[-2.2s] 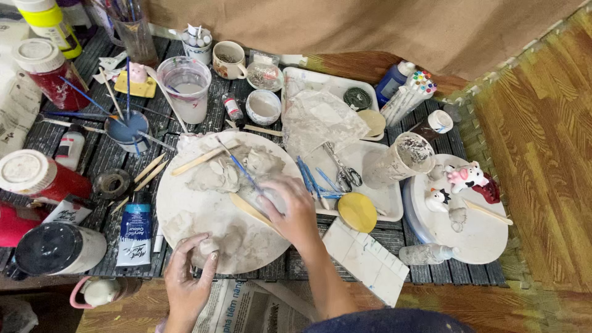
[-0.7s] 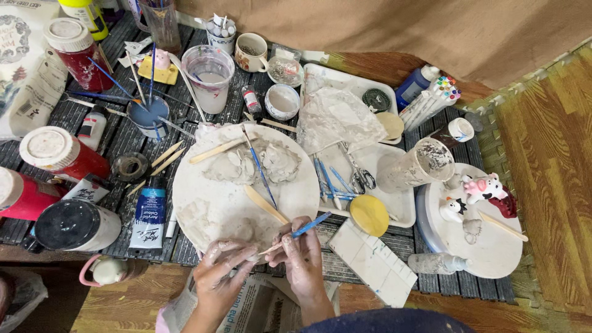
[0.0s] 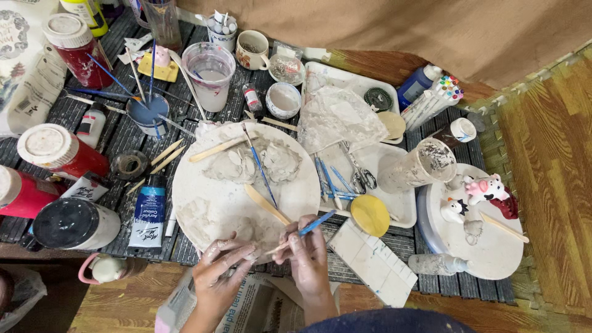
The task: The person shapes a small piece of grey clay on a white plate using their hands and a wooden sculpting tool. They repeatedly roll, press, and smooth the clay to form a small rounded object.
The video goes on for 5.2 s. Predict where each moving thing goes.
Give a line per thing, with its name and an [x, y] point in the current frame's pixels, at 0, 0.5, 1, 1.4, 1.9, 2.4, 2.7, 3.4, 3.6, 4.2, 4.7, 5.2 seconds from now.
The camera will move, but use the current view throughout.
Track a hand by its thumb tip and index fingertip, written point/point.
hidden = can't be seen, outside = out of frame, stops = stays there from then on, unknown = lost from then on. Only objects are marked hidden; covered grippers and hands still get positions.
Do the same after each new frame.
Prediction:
small grey clay piece: [253, 255] [252, 255] [253, 255] [252, 256] [239, 248] [230, 242] [231, 242] [230, 242] [232, 241] [237, 243] [223, 237] [247, 256]
blue-handled sculpting tool: [302, 232] [301, 231] [303, 234] [299, 235] [304, 193] [299, 194] stops
long blue paintbrush: [260, 165] [260, 165] [260, 165] [260, 165] [260, 165] [295, 150] [314, 105] [325, 185] [296, 222] [298, 221] [309, 103] [291, 110]
left hand: [255, 259]/[252, 247] [256, 259]/[253, 248] [256, 260]/[254, 248] [256, 260]/[254, 248] [244, 254]/[239, 238] [232, 250]/[227, 234] [234, 249]/[229, 235] [235, 249]/[231, 233] [237, 248]/[233, 233] [240, 251]/[237, 236] [225, 246]/[220, 227] [244, 267]/[235, 256]
right hand: [293, 236]/[295, 230] [290, 237]/[295, 231] [288, 239]/[294, 231] [288, 240]/[292, 235] [302, 205]/[313, 194] [321, 158]/[319, 150] [319, 103]/[324, 103] [356, 154]/[341, 156] [333, 206]/[321, 208] [323, 204]/[312, 206] [311, 103]/[319, 98] [249, 275]/[256, 248]

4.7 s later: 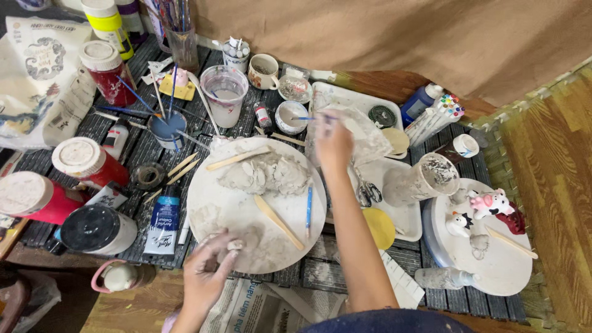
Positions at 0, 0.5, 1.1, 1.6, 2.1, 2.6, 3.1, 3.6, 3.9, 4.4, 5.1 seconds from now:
small grey clay piece: [235, 245] [257, 265] [262, 272] [263, 268] [273, 253] [273, 249] [271, 250] [269, 250] [264, 250] [264, 249] [274, 245]
long blue paintbrush: [316, 118] [300, 126] stops
round white sculpting plate: [256, 204] [256, 204] [256, 204] [256, 204] [255, 200] [257, 198] stops
left hand: [236, 254]/[232, 235] [254, 276]/[246, 265] [264, 279]/[262, 260] [254, 268]/[251, 251] [252, 266]/[246, 235] [256, 259]/[254, 245] [256, 258]/[253, 242] [266, 263]/[252, 237] [270, 259]/[247, 234] [268, 249]/[240, 232] [271, 272]/[239, 225]
right hand: [318, 119]/[326, 114] [259, 283]/[266, 257] [265, 281]/[271, 259] [265, 279]/[269, 259] [274, 264]/[280, 243] [275, 260]/[281, 242] [270, 261]/[276, 240] [274, 253]/[274, 234] [277, 249]/[273, 236] [283, 248]/[277, 238] [269, 262]/[284, 230]

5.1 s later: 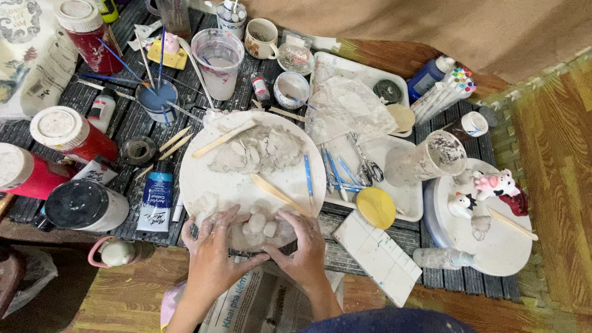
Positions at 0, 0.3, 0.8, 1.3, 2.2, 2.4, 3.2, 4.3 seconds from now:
small grey clay piece: [270, 228] [271, 231] [271, 239] [273, 249] [275, 237] [276, 236] [278, 235] [280, 228]
round white sculpting plate: [253, 181] [253, 205] [254, 276] [259, 316] [259, 316] [259, 316] [259, 316] [252, 278]
left hand: [267, 257]/[234, 208] [264, 258]/[237, 212] [269, 269]/[239, 222] [268, 278]/[240, 232] [267, 265]/[243, 225] [266, 264]/[245, 225] [271, 262]/[253, 231] [275, 261]/[256, 228]
right hand: [265, 246]/[281, 214] [268, 237]/[282, 210] [265, 248]/[278, 219] [270, 258]/[286, 225] [272, 247]/[294, 208] [271, 242]/[287, 210] [283, 252]/[304, 225] [275, 238]/[300, 198]

